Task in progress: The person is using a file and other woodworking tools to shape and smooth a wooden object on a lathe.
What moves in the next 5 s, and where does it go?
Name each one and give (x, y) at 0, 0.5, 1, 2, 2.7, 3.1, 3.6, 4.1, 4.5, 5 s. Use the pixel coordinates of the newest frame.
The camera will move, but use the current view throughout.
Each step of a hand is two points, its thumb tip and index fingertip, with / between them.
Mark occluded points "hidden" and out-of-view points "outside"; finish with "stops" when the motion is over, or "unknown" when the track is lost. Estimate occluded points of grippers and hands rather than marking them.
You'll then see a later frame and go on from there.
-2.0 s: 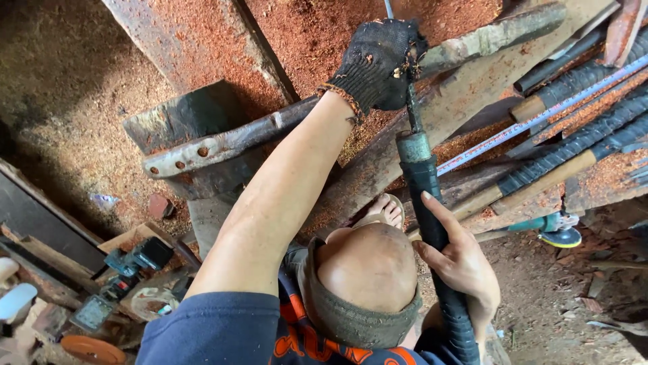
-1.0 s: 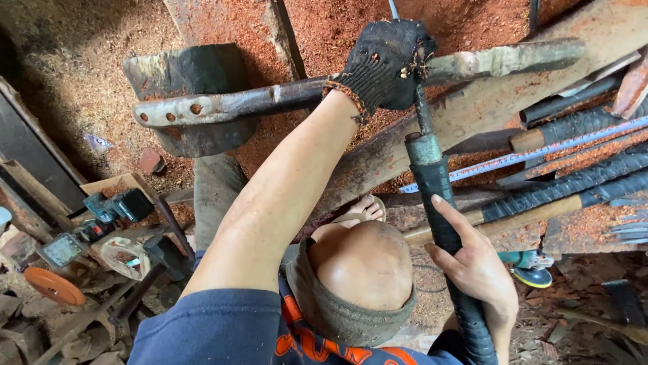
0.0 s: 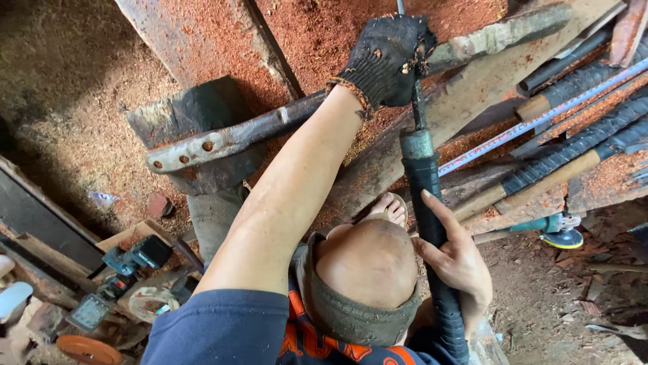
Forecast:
long turning chisel with black wrapped handle: (425, 191) (437, 180) (453, 172) (447, 176) (428, 188) (440, 185) (447, 173) (466, 163) (473, 162) (456, 169)
left hand: (405, 71)/(413, 54) (400, 67)/(405, 53) (397, 75)/(403, 54) (407, 61)/(408, 46) (408, 69)/(415, 46) (425, 48)/(418, 31) (422, 70)/(432, 43) (420, 71)/(430, 49) (421, 71)/(424, 51) (421, 76)/(432, 52)
right hand: (416, 244)/(426, 197) (437, 236)/(440, 186) (459, 228)/(457, 177) (450, 234)/(449, 185) (421, 242)/(430, 197) (440, 247)/(464, 189) (447, 239)/(464, 168) (475, 235)/(481, 166) (487, 232)/(486, 164) (457, 241)/(467, 173)

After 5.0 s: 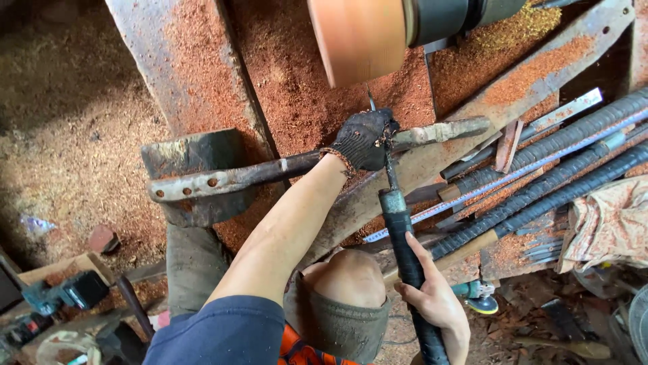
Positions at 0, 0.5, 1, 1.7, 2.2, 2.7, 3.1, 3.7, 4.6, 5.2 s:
long turning chisel with black wrapped handle: (399, 227) (382, 230) (400, 226) (411, 221) (395, 228) (385, 226) (420, 232) (423, 228) (412, 227) (397, 227)
left hand: (376, 152)/(385, 137) (379, 151)/(386, 132) (379, 144)/(385, 133) (374, 151)/(383, 131) (377, 148)/(386, 133) (393, 144)/(399, 111) (400, 143)/(407, 132) (398, 149)/(407, 134) (398, 147)/(406, 133) (396, 154)/(404, 125)
right hand: (398, 289)/(408, 232) (369, 287)/(389, 239) (397, 287)/(408, 232) (418, 283)/(421, 230) (390, 289)/(401, 240) (372, 286)/(390, 239) (413, 295)/(427, 247) (423, 292)/(430, 238) (406, 291)/(418, 241) (382, 289)/(401, 244)

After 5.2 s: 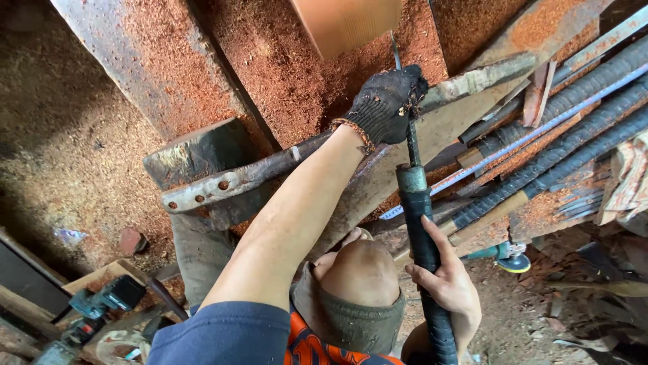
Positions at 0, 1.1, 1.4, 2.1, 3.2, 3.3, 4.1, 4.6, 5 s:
long turning chisel with black wrapped handle: (417, 206) (458, 189) (467, 183) (440, 197) (422, 202) (427, 200) (459, 176) (444, 185) (430, 191)
left hand: (406, 126)/(411, 90) (408, 109)/(417, 86) (410, 110)/(414, 88) (410, 114)/(416, 91) (403, 122)/(415, 93) (408, 119)/(416, 91) (401, 106)/(407, 87) (405, 104)/(410, 85) (408, 105)/(420, 84)
right hand: (408, 271)/(423, 221) (469, 257)/(466, 203) (486, 250)/(478, 195) (446, 269)/(451, 216) (417, 269)/(431, 221) (426, 270)/(436, 222) (485, 246)/(475, 193) (459, 256)/(456, 205) (433, 265)/(440, 215)

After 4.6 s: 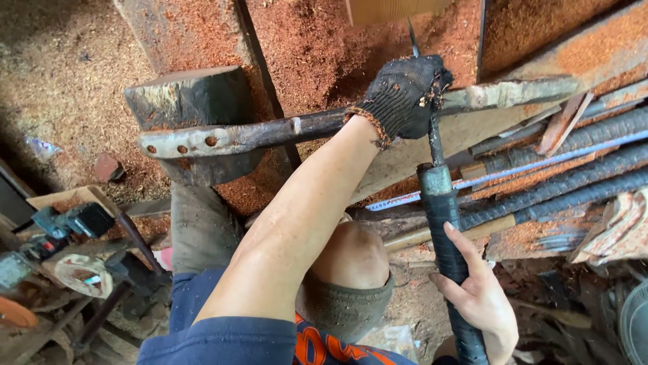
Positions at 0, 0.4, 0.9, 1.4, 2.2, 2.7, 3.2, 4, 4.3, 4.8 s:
long turning chisel with black wrapped handle: (441, 208) (425, 211) (412, 211) (541, 285) (640, 183) (639, 197) (637, 211) stops
rounded orange wooden workpiece: (397, 10) (397, 10) (397, 10) outside outside outside outside outside outside outside
left hand: (424, 109)/(435, 90) (427, 111)/(446, 92) (421, 114)/(449, 92) (423, 16)/outside outside (361, 138)/(357, 115) (342, 129)/(326, 94) outside outside outside
right hand: (435, 277)/(447, 227) (407, 280)/(427, 233) (382, 271)/(408, 228) (491, 314)/(543, 271) (555, 192)/(622, 181) outside outside (561, 125)/(626, 145) (567, 117)/(627, 132) (574, 120)/(643, 134)

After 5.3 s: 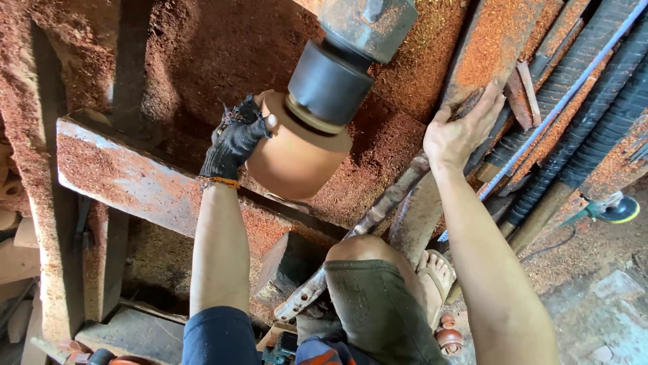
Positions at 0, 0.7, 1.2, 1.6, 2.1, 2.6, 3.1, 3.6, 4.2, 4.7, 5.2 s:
rounded orange wooden workpiece: (297, 150) (297, 148) (297, 149) (295, 146) (290, 142) (284, 139) (273, 132) (259, 128) (254, 126) (231, 108) (266, 122)
left hand: (278, 121)/(273, 96) (273, 121)/(271, 95) (275, 122)/(270, 94) (273, 123)/(273, 95) (274, 120)/(268, 93) (273, 115)/(268, 89) (265, 106)/(276, 91) (256, 91)/(275, 100) (248, 102)/(276, 106) (290, 141)/(247, 96) (266, 111)/(275, 94)
right hand: (447, 111)/(498, 81) (447, 110)/(498, 78) (445, 110)/(495, 77) (445, 110)/(495, 77) (444, 107)/(495, 76) (445, 106)/(495, 74) (451, 105)/(501, 72) (454, 100)/(500, 69) (457, 100)/(499, 64) (459, 98)/(500, 64) (462, 96)/(504, 58)

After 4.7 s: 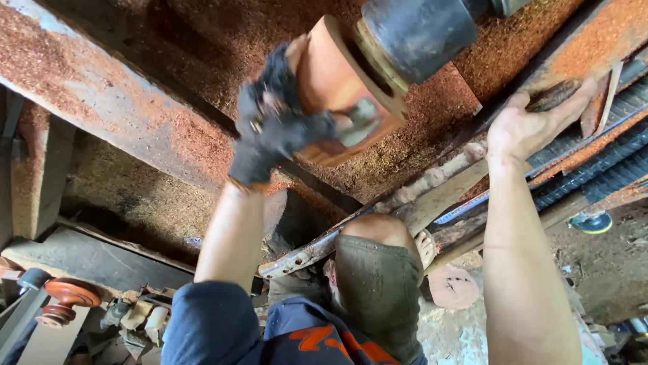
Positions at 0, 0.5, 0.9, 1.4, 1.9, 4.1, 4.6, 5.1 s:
rounded orange wooden workpiece: (339, 93) (336, 91) (341, 88) (345, 85) (347, 96) (410, 16) (356, 99) (371, 49)
left hand: (349, 120)/(305, 37) (309, 55)/(314, 26) (356, 124)/(309, 35) (302, 48)/(319, 49) (260, 73)/(300, 52) (348, 240)/(354, 215) (346, 146)/(342, 126) (319, 69)/(322, 70)
right hand: (526, 104)/(596, 84) (533, 104)/(609, 80) (538, 105)/(611, 77) (541, 99)/(612, 78) (559, 81)/(634, 58) (462, 59)/(509, 9) unknown

